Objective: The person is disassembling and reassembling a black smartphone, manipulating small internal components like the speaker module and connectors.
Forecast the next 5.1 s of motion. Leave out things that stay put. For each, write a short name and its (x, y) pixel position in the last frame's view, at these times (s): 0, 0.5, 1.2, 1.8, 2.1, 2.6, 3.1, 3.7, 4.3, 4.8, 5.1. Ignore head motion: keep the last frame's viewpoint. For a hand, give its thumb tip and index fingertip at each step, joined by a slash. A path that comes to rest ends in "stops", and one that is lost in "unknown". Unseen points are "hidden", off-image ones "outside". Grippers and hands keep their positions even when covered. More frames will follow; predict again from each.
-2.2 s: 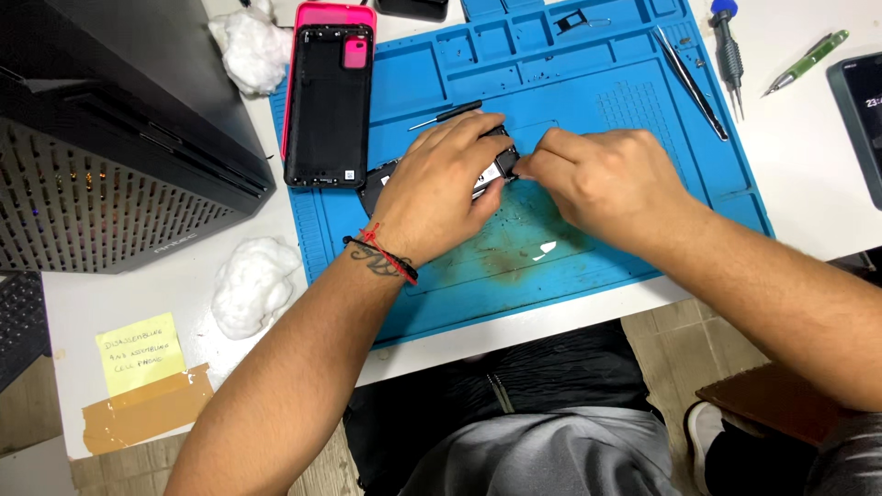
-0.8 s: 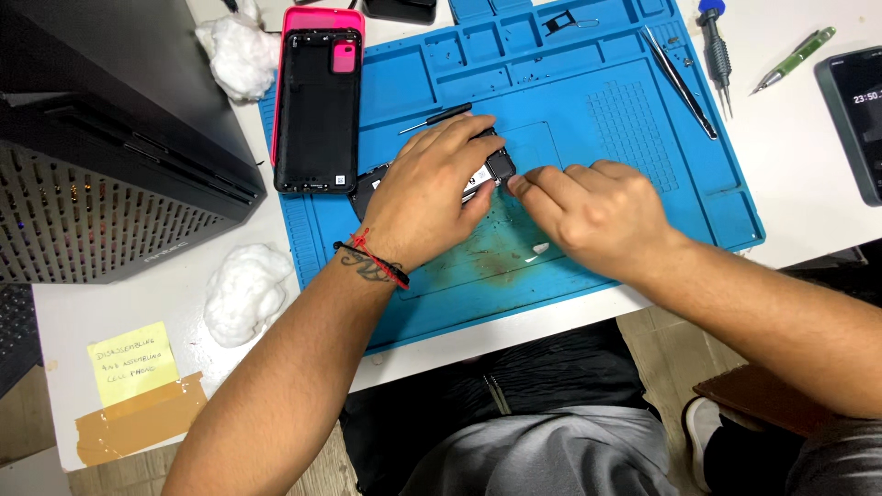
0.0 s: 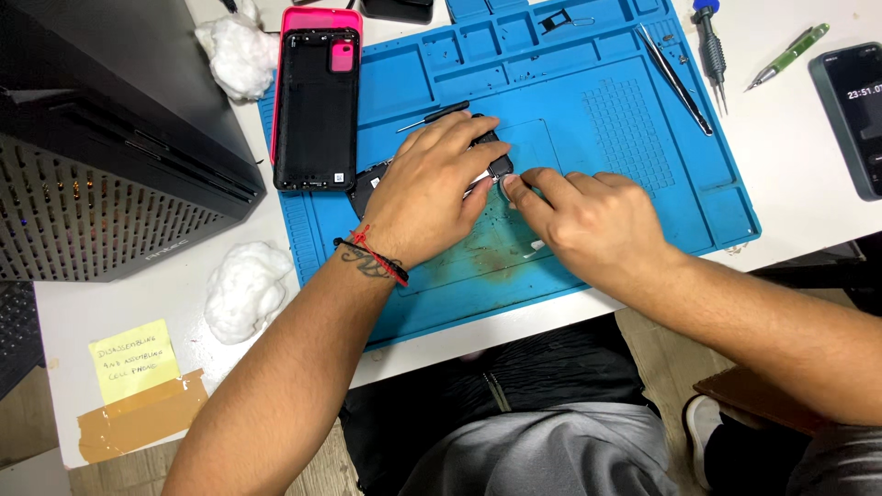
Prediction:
small thin pry pick: (504, 185) (501, 183) (505, 179) (508, 179) (513, 167) (566, 124) hidden hidden (574, 123) stops
small black screwdriver: (434, 116) (434, 116) (434, 116) (434, 116) (434, 116) (434, 116) (434, 116) (469, 127) (504, 134) stops
left hand: (485, 184)/(503, 152) (486, 186)/(498, 147) (486, 184)/(501, 145) (494, 187)/(491, 125) (497, 182)/(492, 109) (507, 203)/(506, 126) (400, 141)/(401, 115) (476, 143)/(468, 138) (527, 163)/(501, 178) (521, 164)/(501, 177) (519, 161)/(490, 181)
right hand: (528, 197)/(520, 190) (524, 202)/(513, 190) (522, 183)/(522, 186) (520, 175)/(530, 183) (524, 163)/(536, 173) (568, 123)/(569, 102) (478, 118)/(481, 102) (483, 129)/(485, 122) (503, 147)/(513, 129) (501, 152)/(515, 133) (501, 156)/(514, 134)

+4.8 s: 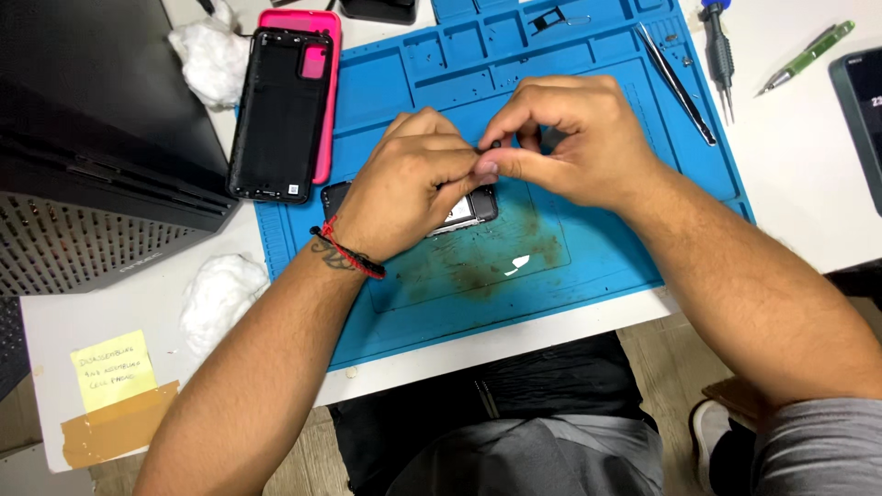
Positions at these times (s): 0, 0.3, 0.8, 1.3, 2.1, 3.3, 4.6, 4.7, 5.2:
small black screwdriver: (478, 149) (479, 153) (479, 154) (479, 158) (459, 154) (441, 162) (430, 127) (432, 120) (432, 120)
left hand: (497, 180)/(478, 192) (495, 177)/(466, 197) (491, 177)/(468, 197) (489, 178)/(460, 199) (480, 162)/(484, 113) (478, 173)/(470, 94) (395, 133)/(414, 123) (420, 152)/(431, 131) (479, 226)/(480, 150)
right hand: (474, 168)/(489, 148) (474, 172)/(488, 149) (474, 175)/(488, 151) (470, 184)/(483, 160) (481, 142)/(482, 129) (466, 165)/(455, 156) (557, 154)/(548, 122) (565, 153)/(549, 134) (570, 151)/(548, 126)

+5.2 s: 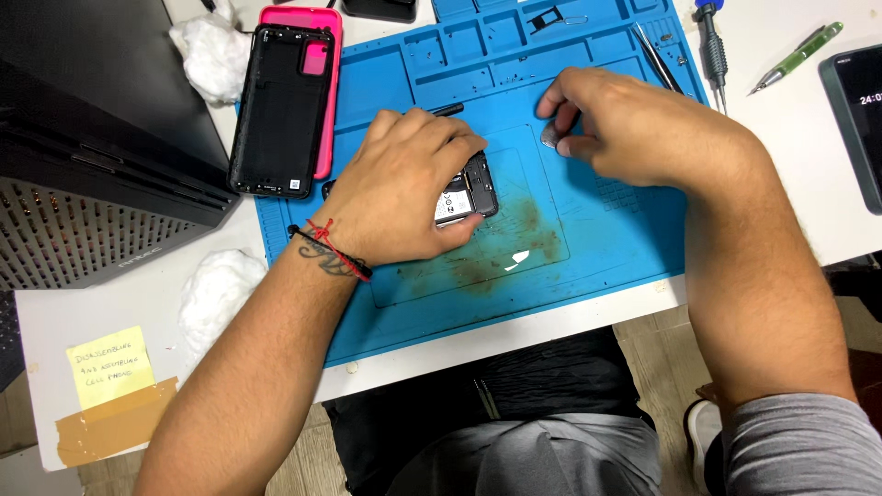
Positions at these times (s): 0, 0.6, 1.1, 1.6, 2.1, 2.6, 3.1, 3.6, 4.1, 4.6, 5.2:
small thin pry pick: (551, 135) (549, 138) (550, 140) (539, 145) (504, 215) (492, 212) (491, 208) (491, 211) (496, 209) (493, 211) (486, 224)
right hand: (569, 148)/(548, 124) (570, 150)/(548, 130) (570, 156)/(545, 127) (544, 166)/(538, 133) (514, 212)/(519, 213) (498, 210)/(506, 209) (506, 202)/(501, 203) (515, 204)/(504, 212) (505, 203)/(506, 206) (499, 206)/(509, 210) (491, 222)/(511, 240)

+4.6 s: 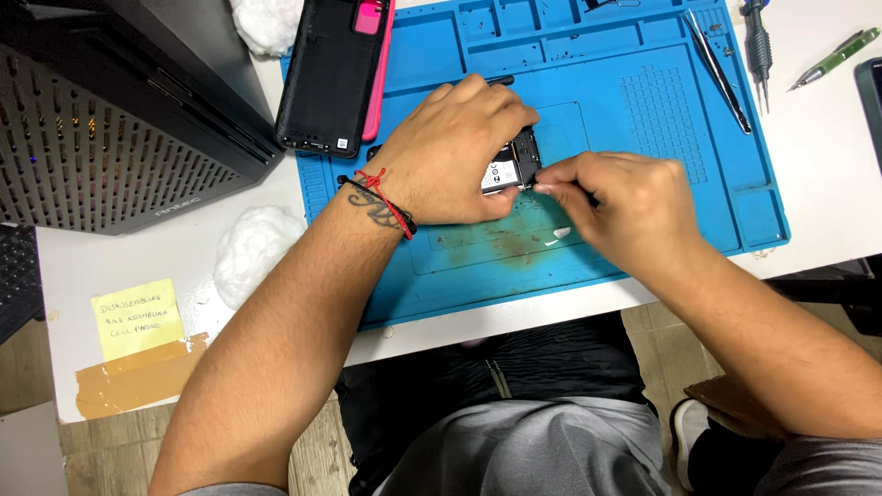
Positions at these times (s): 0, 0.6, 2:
right hand: (543, 180)/(552, 184) (538, 193)/(556, 213) (539, 203)/(541, 210)

